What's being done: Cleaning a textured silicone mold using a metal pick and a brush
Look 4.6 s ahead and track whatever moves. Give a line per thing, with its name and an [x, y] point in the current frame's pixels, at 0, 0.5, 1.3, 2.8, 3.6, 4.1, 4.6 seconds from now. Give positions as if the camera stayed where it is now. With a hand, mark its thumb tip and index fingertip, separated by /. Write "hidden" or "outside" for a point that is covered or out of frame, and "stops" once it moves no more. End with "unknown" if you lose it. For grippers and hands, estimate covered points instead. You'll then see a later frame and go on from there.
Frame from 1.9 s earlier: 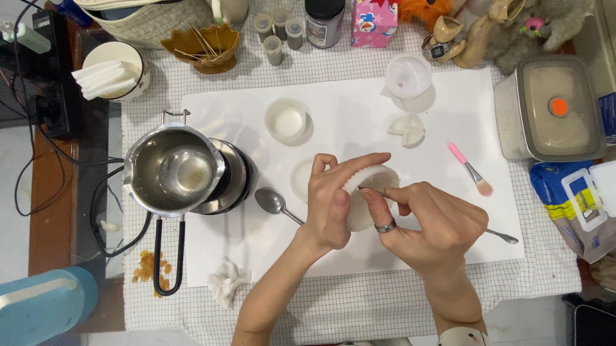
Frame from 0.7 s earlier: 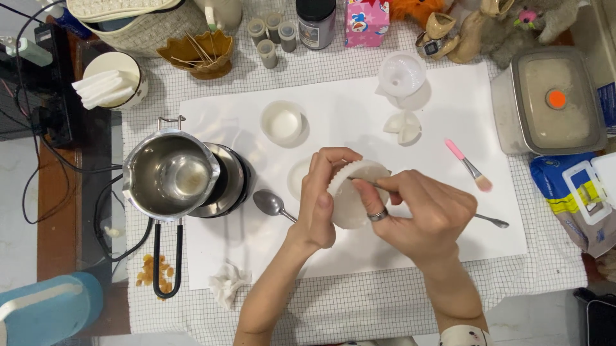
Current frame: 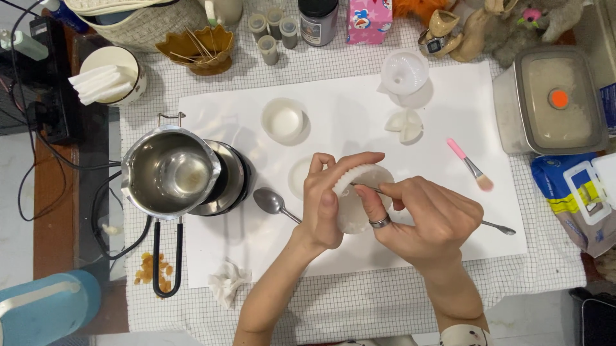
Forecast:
long thin metal pick: [432, 208] [425, 222] [426, 211] [416, 225] [420, 213] [415, 223] [438, 193]
left hand: [326, 197]/[381, 161] [324, 194]/[381, 163] [324, 194]/[358, 163] [312, 191]/[374, 164] [321, 192]/[374, 163] [307, 180]/[369, 162] [332, 193]/[373, 155]
right hand: [365, 184]/[384, 193] [354, 198]/[372, 207] [354, 193]/[372, 199] [346, 210]/[364, 216] [350, 194]/[368, 202] [343, 211]/[362, 216] [369, 169]/[390, 179]

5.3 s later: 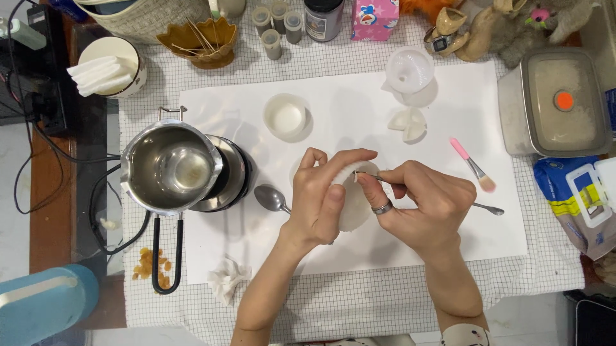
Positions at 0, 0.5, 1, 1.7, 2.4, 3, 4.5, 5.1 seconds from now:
left hand: [340, 190]/[377, 159] [345, 189]/[375, 154] [344, 192]/[374, 155] [341, 192]/[369, 155] [322, 202]/[374, 161] [337, 194]/[375, 156] [344, 194]/[377, 160] [344, 194]/[376, 158]
right hand: [364, 171]/[384, 181] [360, 172]/[381, 181] [359, 175]/[380, 184] [352, 188]/[373, 195] [363, 181]/[384, 189] [361, 185]/[379, 191] [360, 176]/[383, 185] [360, 178]/[380, 188]

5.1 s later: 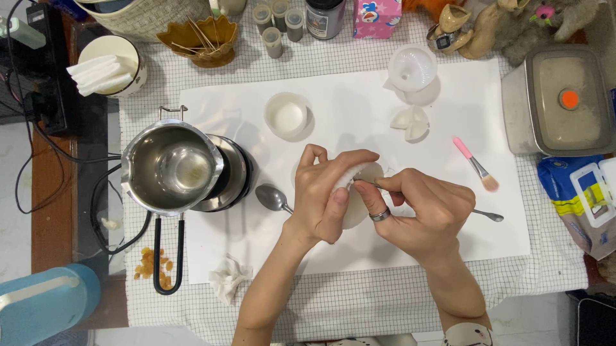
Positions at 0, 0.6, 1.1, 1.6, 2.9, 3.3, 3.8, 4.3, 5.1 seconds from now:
long thin metal pick: [427, 198] [430, 204] [432, 201] [429, 217] [429, 213] [426, 216] [437, 202] [432, 204] [423, 217]
left hand: [345, 195]/[377, 159] [345, 197]/[364, 155] [335, 201]/[378, 157] [331, 195]/[379, 166] [338, 196]/[379, 161] [335, 194]/[373, 157] [334, 205]/[380, 153] [338, 199]/[375, 154] [323, 193]/[370, 146]
right hand: [362, 179]/[382, 188] [361, 184]/[382, 191] [367, 179]/[386, 190] [357, 195]/[375, 204] [359, 190]/[376, 199] [353, 199]/[370, 205] [368, 177]/[388, 188] [367, 182]/[387, 194] [352, 203]/[369, 207]

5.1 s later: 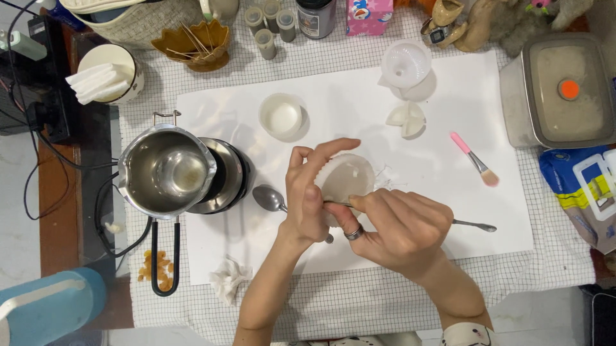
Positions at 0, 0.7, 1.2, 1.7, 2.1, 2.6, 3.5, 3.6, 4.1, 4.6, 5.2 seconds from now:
white round ridged mold: [345, 186] [349, 188] [348, 187] [376, 185] [379, 177] [368, 192] [359, 184] [360, 185] [365, 187] [346, 163] [337, 146]
long thin metal pick: [410, 214] [413, 215] [412, 206] [455, 180] [475, 176] [454, 172] [427, 195] [428, 196] [436, 203] [447, 205] [470, 179]
left hand: [306, 193]/[356, 144] [308, 199]/[362, 156] [313, 182]/[347, 157] [379, 186]/[392, 165] [405, 198]/[387, 145] [341, 162]/[377, 168] [335, 153]/[377, 162] [336, 154]/[378, 163] [355, 157]/[384, 160] [309, 135]/[355, 132] [330, 145]/[343, 114]
right hand: [339, 202]/[356, 206] [342, 199]/[359, 203] [340, 197]/[359, 201] [377, 211]/[413, 214] [417, 185]/[428, 195] [394, 171]/[404, 172] [366, 189]/[387, 208] [367, 192]/[386, 210] [376, 210]/[382, 216] [393, 205]/[396, 210] [416, 172]/[423, 177]

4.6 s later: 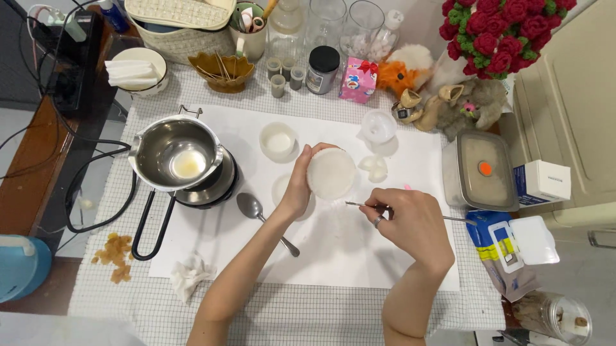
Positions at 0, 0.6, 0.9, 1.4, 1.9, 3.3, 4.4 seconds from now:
white round ridged mold: [332, 174] [330, 152] [336, 159] [359, 177] [371, 160] [368, 175] [349, 183]
long thin metal pick: [411, 212] [428, 190] [430, 186] [434, 183] hidden [435, 176] [446, 202]
left hand: [305, 145]/[341, 150] [326, 149]/[336, 130] [348, 180]/[328, 119] [358, 186]/[381, 153] [370, 186]/[348, 135] [359, 194]/[372, 151] [365, 229]/[342, 160]
right hand: [368, 211]/[370, 216] [389, 183]/[393, 187] [394, 176]/[400, 171] [384, 180]/[412, 153] [393, 166]/[394, 156] [390, 160]/[386, 150] [426, 181]/[417, 177]

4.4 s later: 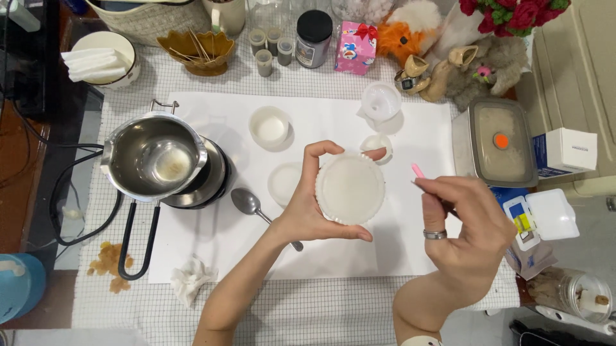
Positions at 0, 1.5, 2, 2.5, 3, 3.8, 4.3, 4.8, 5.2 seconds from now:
white round ridged mold: [350, 188] [349, 201] [349, 198] [354, 196] [354, 198] [353, 204] [354, 203] [351, 198] [352, 198]
long thin metal pick: [452, 211] [408, 226] [407, 218] [412, 210] [401, 213] [406, 210] [403, 210] [399, 218] [401, 220]
left hand: [366, 239]/[343, 164] [377, 201]/[355, 176] [379, 214]/[356, 169] [376, 221]/[366, 162] [373, 214]/[369, 160] [371, 217]/[372, 167] [369, 223]/[376, 168] [365, 215]/[366, 166] [362, 220]/[366, 169]
right hand: [432, 188]/[422, 183] [370, 188]/[375, 203] [368, 180]/[374, 192] [358, 185]/[362, 195] [363, 182]/[368, 198] [366, 183]/[370, 202] [362, 179]/[364, 201] [355, 188]/[356, 206] [351, 196]/[354, 210]

